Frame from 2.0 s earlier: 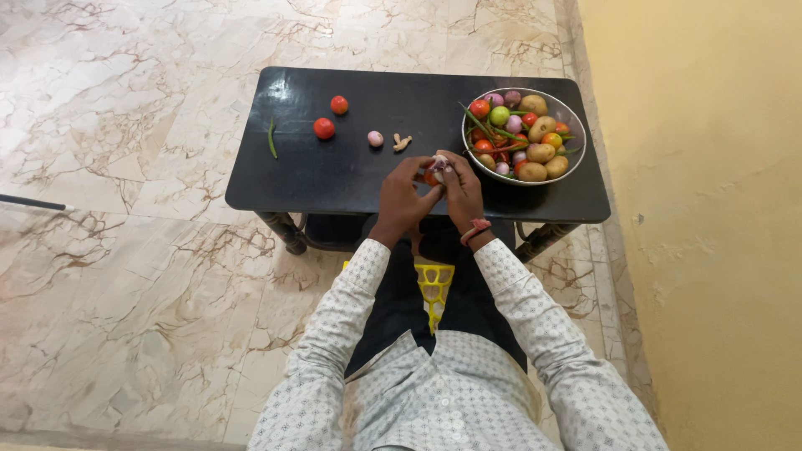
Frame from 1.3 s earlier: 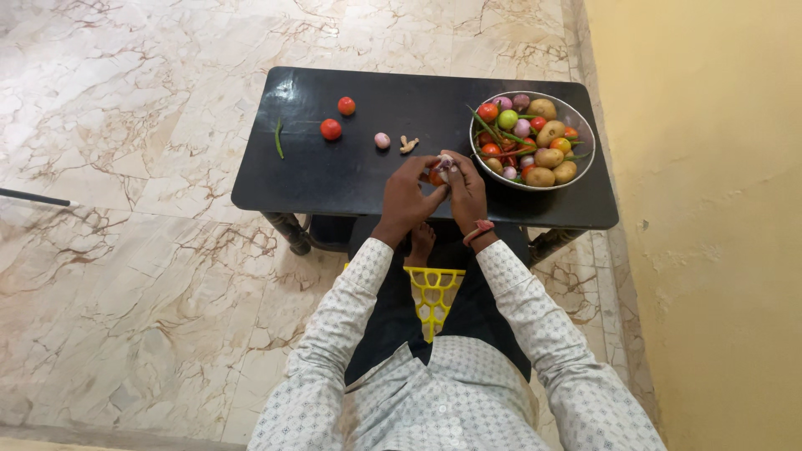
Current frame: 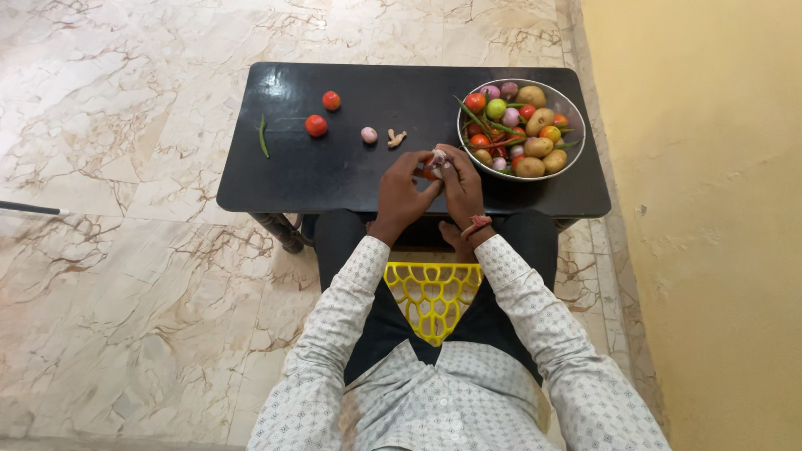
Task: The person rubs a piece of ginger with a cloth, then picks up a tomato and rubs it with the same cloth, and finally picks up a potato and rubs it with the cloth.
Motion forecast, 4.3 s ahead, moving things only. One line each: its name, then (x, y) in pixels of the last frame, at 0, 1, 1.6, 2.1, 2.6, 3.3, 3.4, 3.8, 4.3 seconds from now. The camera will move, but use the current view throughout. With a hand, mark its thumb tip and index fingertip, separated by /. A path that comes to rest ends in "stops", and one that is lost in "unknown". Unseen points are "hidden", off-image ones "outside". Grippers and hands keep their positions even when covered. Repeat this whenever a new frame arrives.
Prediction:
red and yellow-green tomato: (432, 168) (428, 163) (416, 160) (414, 163) hidden hidden hidden hidden hidden
small white and purple cloth: (440, 159) (437, 160) (424, 159) (424, 163) (426, 163) (410, 136) (414, 137) (416, 143) (410, 152)
black rectangular table: (414, 137) (414, 137) (414, 137) (411, 144) (419, 140) (409, 146) (409, 146) (407, 140) (395, 128)
left hand: (442, 181)/(432, 154) (441, 176)/(434, 146) (422, 176)/(419, 147) (424, 175)/(420, 145) (421, 181)/(420, 147) (410, 154)/(406, 119) (413, 154)/(411, 120) (416, 160)/(414, 128) (413, 165)/(405, 134)
right hand: (446, 162)/(439, 149) (445, 165)/(438, 147) (432, 190)/(445, 164) (438, 218)/(434, 202) (436, 208)/(434, 202) (440, 221)/(433, 206) (440, 222)/(434, 207) (438, 226)/(433, 201) (419, 159)/(414, 145)

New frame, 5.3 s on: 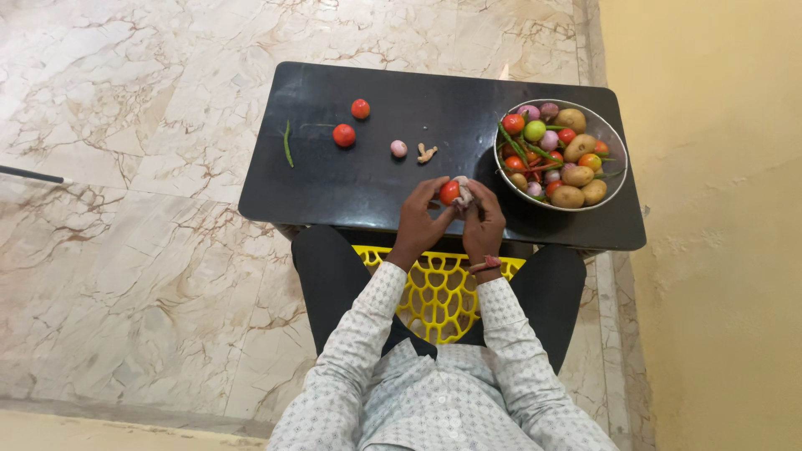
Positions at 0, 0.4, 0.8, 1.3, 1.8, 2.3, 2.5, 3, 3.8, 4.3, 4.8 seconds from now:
red and yellow-green tomato: (450, 192) (442, 183) (443, 182) (450, 189) (443, 174) (450, 196) (441, 181) (438, 189) (426, 182) (425, 193) (436, 194)
small white and purple cloth: (464, 190) (454, 184) (454, 183) (459, 180) (451, 176) (454, 182) (449, 182) (446, 183) (440, 186) (435, 187) (449, 184)
left hand: (453, 206)/(446, 176) (452, 200)/(444, 169) (454, 201)/(445, 171) (457, 201)/(448, 174) (453, 190)/(443, 167) (456, 207)/(449, 178) (451, 196)/(444, 172) (451, 201)/(442, 175) (439, 194)/(423, 171) (440, 204)/(426, 184) (448, 208)/(434, 180)
right hand: (466, 199)/(466, 184) (457, 197)/(457, 178) (459, 187)/(456, 168) (464, 181)/(460, 166) (456, 183)/(454, 163) (461, 181)/(452, 170) (455, 191)/(452, 172) (453, 187)/(447, 174) (447, 190)/(439, 178) (445, 194)/(437, 181) (455, 186)/(441, 178)

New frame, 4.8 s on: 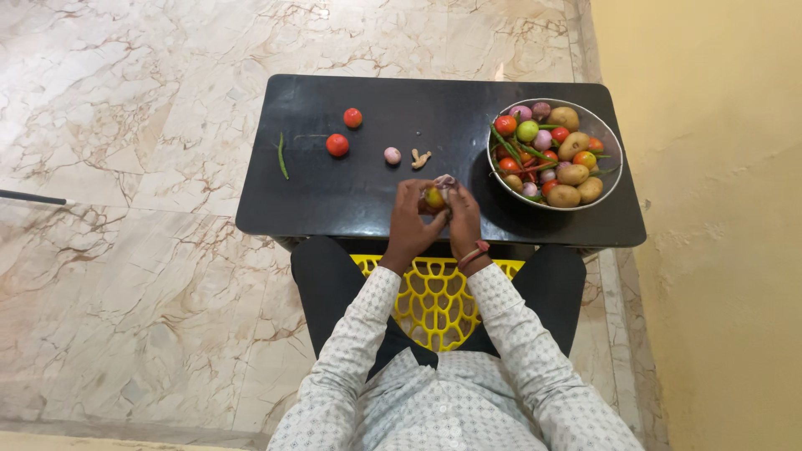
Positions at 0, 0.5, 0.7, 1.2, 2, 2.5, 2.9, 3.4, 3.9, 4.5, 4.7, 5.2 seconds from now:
red and yellow-green tomato: (434, 198) (447, 205) (438, 196) (440, 203) (444, 196) (426, 199) (435, 199) (440, 197) (434, 183) (433, 178) (441, 197) (456, 193)
left hand: (446, 211)/(431, 184) (452, 218)/(442, 192) (448, 209)/(438, 185) (444, 214)/(441, 190) (448, 207)/(443, 182) (435, 198)/(432, 179) (442, 204)/(435, 184) (444, 208)/(443, 187) (439, 191)/(431, 172) (440, 190)/(431, 167) (447, 206)/(443, 182) (460, 203)/(454, 184)
right hand: (452, 189)/(438, 181) (459, 186)/(443, 180) (454, 191)/(444, 180) (452, 188)/(439, 180) (463, 184)/(443, 176) (449, 195)/(436, 178) (458, 189)/(435, 177) (455, 190)/(442, 177) (440, 198)/(447, 173) (467, 193)/(450, 173) (456, 188)/(443, 175) (481, 188)/(461, 171)

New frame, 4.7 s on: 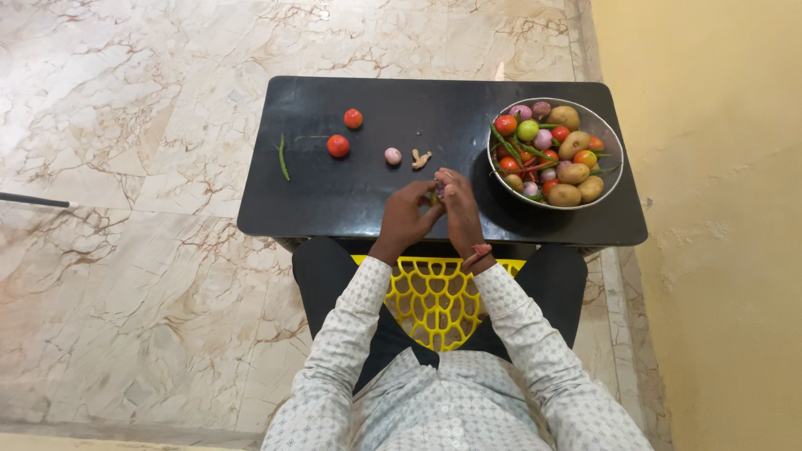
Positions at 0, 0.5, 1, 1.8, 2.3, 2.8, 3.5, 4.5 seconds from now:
red and yellow-green tomato: (436, 197) (451, 192) (443, 191) (439, 194) (433, 194) (429, 182) (440, 195) (443, 193)
right hand: (450, 188)/(437, 175) (475, 187)/(455, 170) (454, 187)/(444, 170) (451, 181)/(438, 169) (445, 192)/(440, 173) (438, 199)/(444, 173) (454, 188)/(446, 172) (457, 188)/(449, 173)

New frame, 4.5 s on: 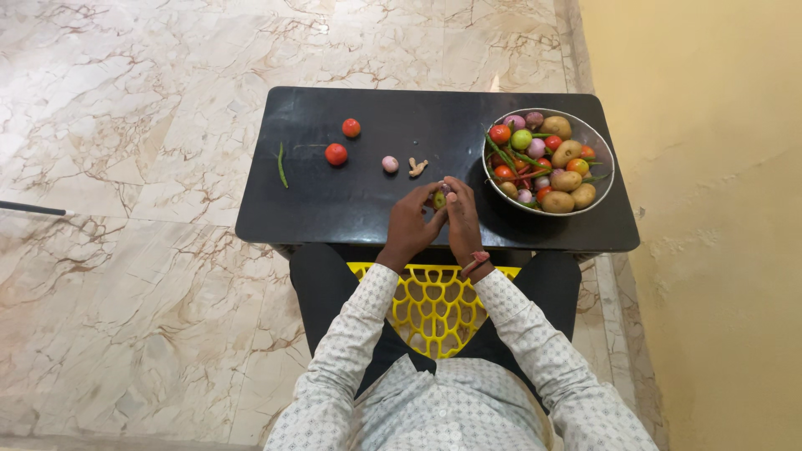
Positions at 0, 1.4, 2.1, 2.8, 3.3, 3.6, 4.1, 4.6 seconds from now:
right hand: (454, 194)/(446, 180) (459, 189)/(445, 178) (453, 186)/(440, 177) (478, 169)/(452, 163) (465, 178)/(447, 165) (467, 175)/(446, 164) (458, 181)/(442, 169) (458, 183)/(440, 172)

